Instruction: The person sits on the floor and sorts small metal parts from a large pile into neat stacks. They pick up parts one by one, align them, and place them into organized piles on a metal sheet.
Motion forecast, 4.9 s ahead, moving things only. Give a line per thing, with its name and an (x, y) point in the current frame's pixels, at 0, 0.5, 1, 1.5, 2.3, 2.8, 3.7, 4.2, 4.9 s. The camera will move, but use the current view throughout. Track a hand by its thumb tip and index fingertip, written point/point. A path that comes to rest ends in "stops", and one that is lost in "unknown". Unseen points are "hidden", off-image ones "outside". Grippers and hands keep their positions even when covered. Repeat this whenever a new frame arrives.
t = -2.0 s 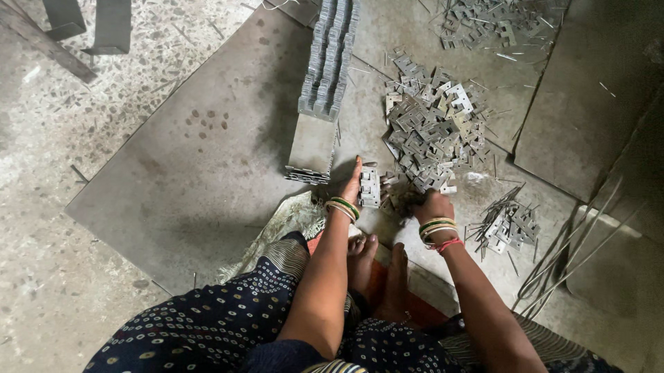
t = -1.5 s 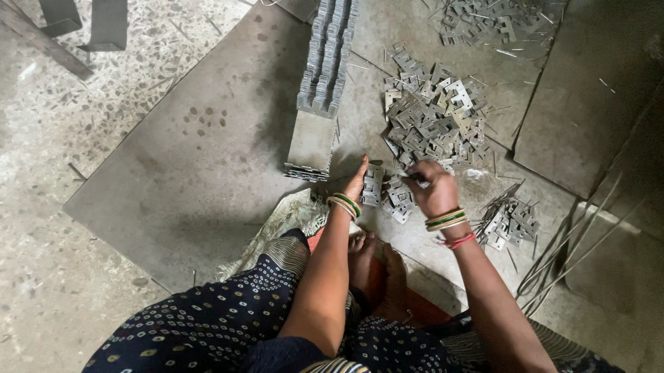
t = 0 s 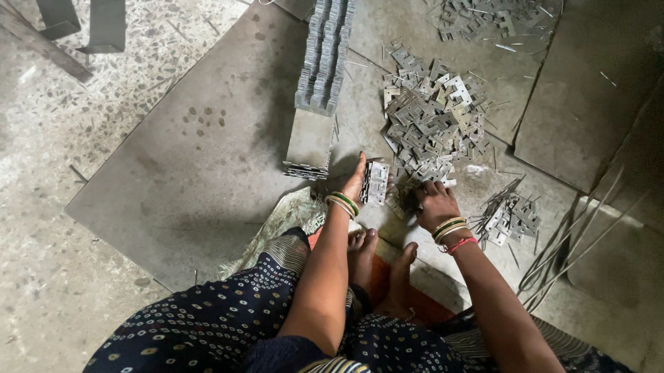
stack of metal hinge plates: (376, 182) (375, 183) (372, 185) (375, 182) (385, 160) (397, 176) (382, 172) (385, 171) (378, 170)
left hand: (363, 150)/(390, 165) (366, 150)/(391, 164) (359, 151)/(390, 169) (363, 149)/(390, 165) (364, 132)/(394, 140) (387, 146)/(410, 154) (365, 141)/(396, 156) (373, 139)/(397, 151) (365, 136)/(392, 153)
right hand: (418, 215)/(415, 190) (417, 193)/(419, 185) (398, 214)/(406, 202) (432, 183)/(438, 160) (423, 202)/(448, 192) (439, 181)/(458, 180) (451, 177)/(459, 165) (440, 159)/(443, 146) (438, 162)/(438, 147)

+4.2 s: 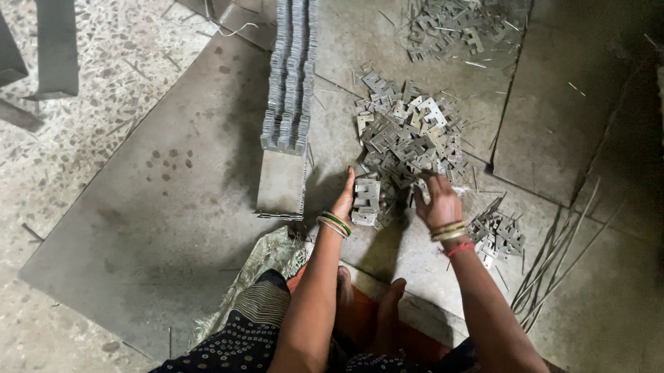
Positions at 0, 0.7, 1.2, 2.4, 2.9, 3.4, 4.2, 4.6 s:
left hand: (349, 170)/(376, 180) (341, 166)/(370, 181) (345, 166)/(373, 181) (343, 169)/(374, 179) (335, 168)/(368, 182) (341, 167)/(366, 179) (352, 174)/(356, 177) (353, 174)/(373, 182)
right hand: (419, 187)/(422, 173) (418, 188)/(416, 172) (428, 193)/(426, 181) (397, 196)/(407, 181) (390, 193)/(398, 184) (390, 194)/(398, 184) (446, 179)/(441, 165) (437, 200)/(437, 184)

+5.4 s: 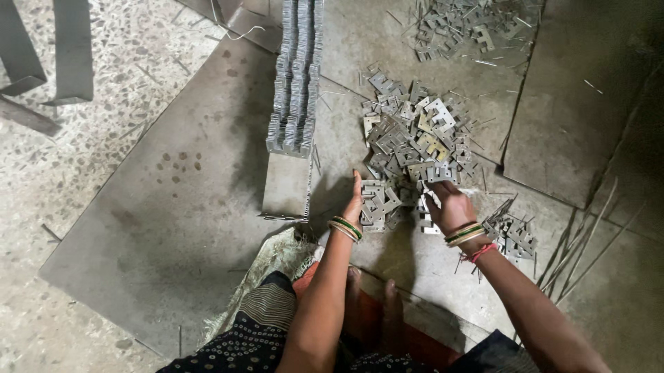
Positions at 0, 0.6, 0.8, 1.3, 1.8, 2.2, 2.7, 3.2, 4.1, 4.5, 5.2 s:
grey metal hinge plate: (387, 198) (386, 204) (386, 203) (391, 207) (492, 221) hidden hidden hidden hidden hidden hidden
left hand: (355, 174)/(367, 185) (364, 171)/(364, 173) (366, 170)/(367, 175) (353, 168)/(357, 167) (357, 165)/(387, 183) (375, 178)/(377, 176) (353, 168)/(389, 183) (349, 167)/(385, 181) (358, 172)/(374, 175) (344, 169)/(373, 180) (362, 171)/(370, 173)
right hand: (427, 197)/(428, 184) (385, 190)/(388, 183) (385, 190)/(388, 188) (400, 190)/(399, 188) (504, 223)/(503, 215) (431, 189)/(431, 173) (439, 182)/(441, 174) (434, 182)/(434, 167) (428, 174)/(424, 162) (427, 171)/(424, 167) (442, 180)/(454, 183)

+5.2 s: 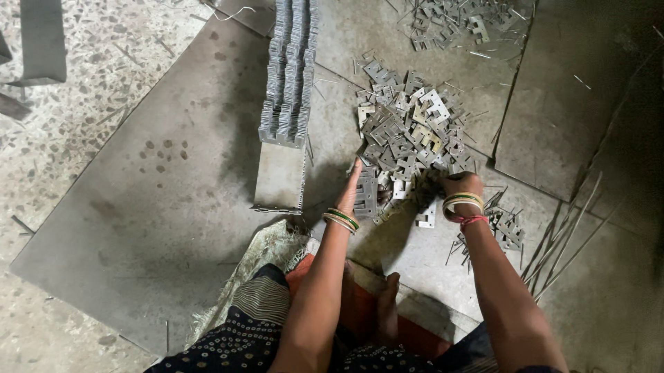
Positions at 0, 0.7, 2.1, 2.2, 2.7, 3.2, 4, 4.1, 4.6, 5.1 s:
left hand: (356, 163)/(364, 164) (361, 169)/(362, 172) (373, 182)/(378, 179) (375, 184)/(381, 183) (358, 171)/(368, 174) (361, 179)/(366, 175) (348, 167)/(361, 169) (353, 164)/(363, 168) (364, 175)/(372, 177) (366, 174)/(376, 175)
right hand: (436, 173)/(448, 176) (424, 209)/(442, 204) (408, 206)/(406, 184) (407, 206)/(404, 186) (422, 173)/(416, 155) (434, 205)/(427, 175) (427, 198)/(430, 175) (433, 186)/(437, 179) (433, 186)/(419, 174) (438, 187)/(427, 171)

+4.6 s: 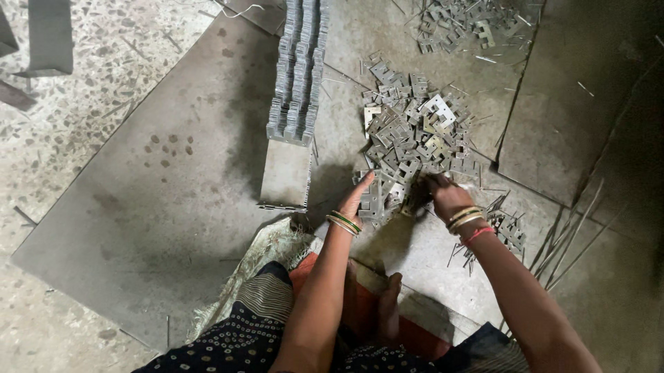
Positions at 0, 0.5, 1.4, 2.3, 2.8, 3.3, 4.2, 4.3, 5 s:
left hand: (368, 175)/(375, 178) (370, 175)/(380, 176) (377, 180)/(385, 177) (378, 184)/(381, 177) (380, 179)/(382, 178) (379, 176)/(387, 171) (376, 176)/(382, 170) (374, 172)/(382, 168) (370, 173)/(379, 170)
right hand: (437, 188)/(423, 176) (442, 189)/(432, 173) (439, 217)/(434, 202) (422, 212)/(431, 201) (432, 205)/(423, 191) (451, 193)/(457, 192) (431, 174)/(437, 166) (422, 176)/(431, 171) (421, 171)/(437, 171)

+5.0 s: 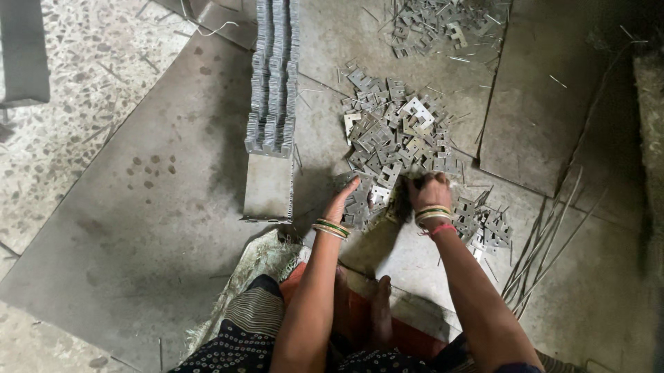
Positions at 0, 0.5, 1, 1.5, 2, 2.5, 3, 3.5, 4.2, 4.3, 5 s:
left hand: (355, 178)/(364, 175) (355, 174)/(348, 169) (365, 184)/(367, 175) (360, 179)/(365, 173) (355, 179)/(369, 173) (352, 179)/(354, 172) (350, 178)/(361, 175) (348, 174)/(359, 174) (350, 174)/(348, 166) (347, 173)/(351, 169) (355, 179)/(364, 175)
right hand: (404, 173)/(420, 172) (435, 191)/(446, 191) (415, 204)/(420, 192) (424, 182)/(425, 179) (398, 199)/(401, 187) (414, 184)/(415, 175) (379, 191)/(390, 184) (381, 190)/(383, 178) (395, 178)/(386, 169) (393, 174)/(392, 160) (408, 174)/(411, 170)

